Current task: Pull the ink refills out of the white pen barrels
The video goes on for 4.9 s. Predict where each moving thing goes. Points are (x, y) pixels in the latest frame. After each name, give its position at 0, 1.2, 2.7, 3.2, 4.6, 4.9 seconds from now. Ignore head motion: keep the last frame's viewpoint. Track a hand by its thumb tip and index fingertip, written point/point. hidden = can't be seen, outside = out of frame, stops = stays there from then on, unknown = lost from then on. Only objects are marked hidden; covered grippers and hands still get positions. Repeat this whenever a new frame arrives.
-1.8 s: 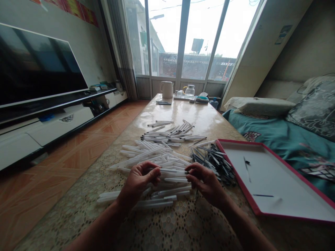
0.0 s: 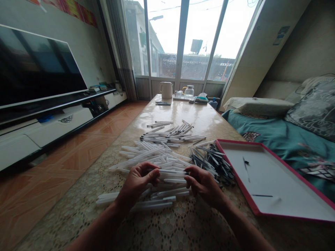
white pen barrel: (169, 171) (155, 164) hidden hidden hidden hidden
ink refill with black tip: (184, 173) (188, 163) hidden hidden hidden hidden
white pen barrel: hidden hidden (179, 144) (203, 161) (176, 185) (174, 183)
left hand: (162, 172)/(159, 171) (154, 165)/(152, 163) (147, 162)/(150, 160) (148, 163)/(151, 161) (167, 184)/(163, 190) (168, 183)/(160, 193)
right hand: (185, 175)/(184, 177) (200, 163)/(201, 167) (178, 148)/(177, 147) (212, 151)/(212, 150) (178, 188)/(187, 197) (179, 187)/(184, 191)

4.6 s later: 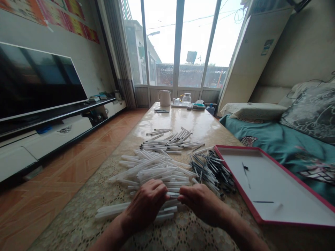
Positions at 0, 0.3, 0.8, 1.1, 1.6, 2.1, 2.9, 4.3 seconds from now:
white pen barrel: (177, 195) (175, 192) (175, 196) (173, 191) (172, 191) (173, 195) (175, 183) (167, 180)
left hand: (168, 193)/(164, 201) (169, 192)/(161, 203) (166, 191)/(158, 202) (167, 184)/(156, 200) (165, 181)/(157, 198) (170, 187)/(158, 202) (167, 182)/(166, 171) (162, 179)/(159, 179)
right hand: (179, 198)/(188, 207) (180, 196)/(186, 200) (179, 197)/(188, 208) (179, 195)/(186, 201) (178, 193)/(185, 199) (177, 198)/(184, 205) (180, 189)/(179, 194) (186, 183)/(186, 186)

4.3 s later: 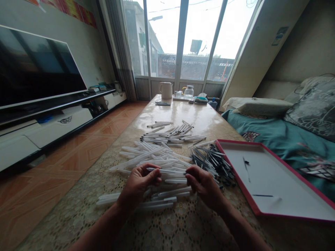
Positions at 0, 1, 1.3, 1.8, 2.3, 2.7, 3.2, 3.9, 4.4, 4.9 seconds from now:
white pen barrel: (167, 172) (168, 172) (168, 172) (166, 170) (158, 165) (150, 157) hidden hidden hidden hidden
ink refill with black tip: (184, 174) (184, 175) (185, 175) (184, 172) (186, 165) (213, 156) hidden hidden hidden hidden
white pen barrel: hidden hidden hidden hidden hidden hidden hidden (184, 142) (215, 159) (173, 172)
left hand: (162, 171)/(160, 170) (162, 171)/(160, 170) (163, 172)/(160, 170) (160, 170)/(158, 169) (156, 166)/(153, 164) (150, 161)/(149, 154) (149, 162)/(151, 155) (148, 163)/(151, 159) (149, 164)/(153, 160) (160, 173)/(164, 164)
right hand: (186, 175)/(186, 178) (186, 174)/(185, 180) (187, 172)/(186, 183) (187, 173)/(186, 174) (196, 165)/(197, 169) (215, 156)/(216, 152) (191, 162)/(189, 158) (183, 147)/(182, 146) (213, 160)/(215, 156) (182, 177)/(183, 184)

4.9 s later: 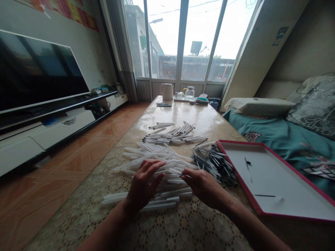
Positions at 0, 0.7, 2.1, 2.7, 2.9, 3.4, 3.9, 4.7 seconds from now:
white pen barrel: (176, 172) (177, 186) (169, 174) (167, 171) stops
left hand: (163, 173)/(166, 164) (169, 183)/(164, 193) (167, 173)/(165, 172) (164, 170)/(161, 170) stops
right hand: (184, 177)/(186, 184) (182, 189)/(192, 198) (188, 169)/(187, 184) (184, 175)/(187, 178) (188, 169)/(189, 182) (188, 171)/(188, 183) (185, 174)/(186, 176) (185, 173)/(185, 172)

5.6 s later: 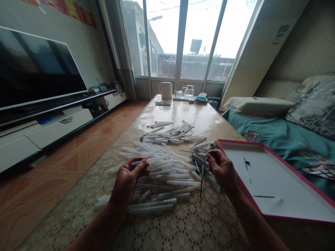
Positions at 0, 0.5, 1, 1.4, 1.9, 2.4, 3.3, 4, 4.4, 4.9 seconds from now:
ink refill with black tip: (196, 153) (208, 154) hidden hidden hidden hidden hidden hidden hidden hidden
white pen barrel: hidden hidden hidden (194, 137) (180, 157) (174, 194) (184, 165) (166, 173) stops
translucent white pen cap: hidden hidden hidden hidden (168, 152) (166, 193) (147, 161) hidden hidden hidden
left hand: (149, 162)/(146, 160) (151, 165)/(153, 158) (151, 165)/(154, 161) (149, 165)/(152, 162) (157, 172)/(160, 166) (173, 195)/(167, 197) (150, 162)/(149, 152) (161, 173)/(159, 171) stops
right hand: (206, 155)/(207, 156) (211, 154)/(211, 151) (195, 150)/(194, 148) (192, 139)/(193, 135) (190, 162)/(187, 162) (178, 196)/(185, 208) (189, 173)/(189, 178) (191, 172)/(188, 186) (186, 176)/(188, 189) (184, 180)/(183, 179)

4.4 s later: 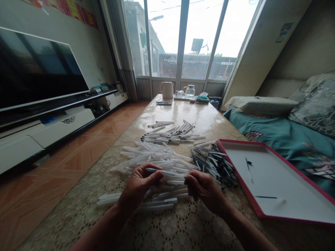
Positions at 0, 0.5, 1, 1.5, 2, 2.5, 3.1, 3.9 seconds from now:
right hand: (187, 176)/(188, 189) (184, 180)/(184, 178) (186, 176)/(184, 178) (186, 177)/(185, 181) (187, 175)/(187, 186) (185, 178)/(185, 178) (187, 174)/(186, 186) (186, 176)/(186, 179)

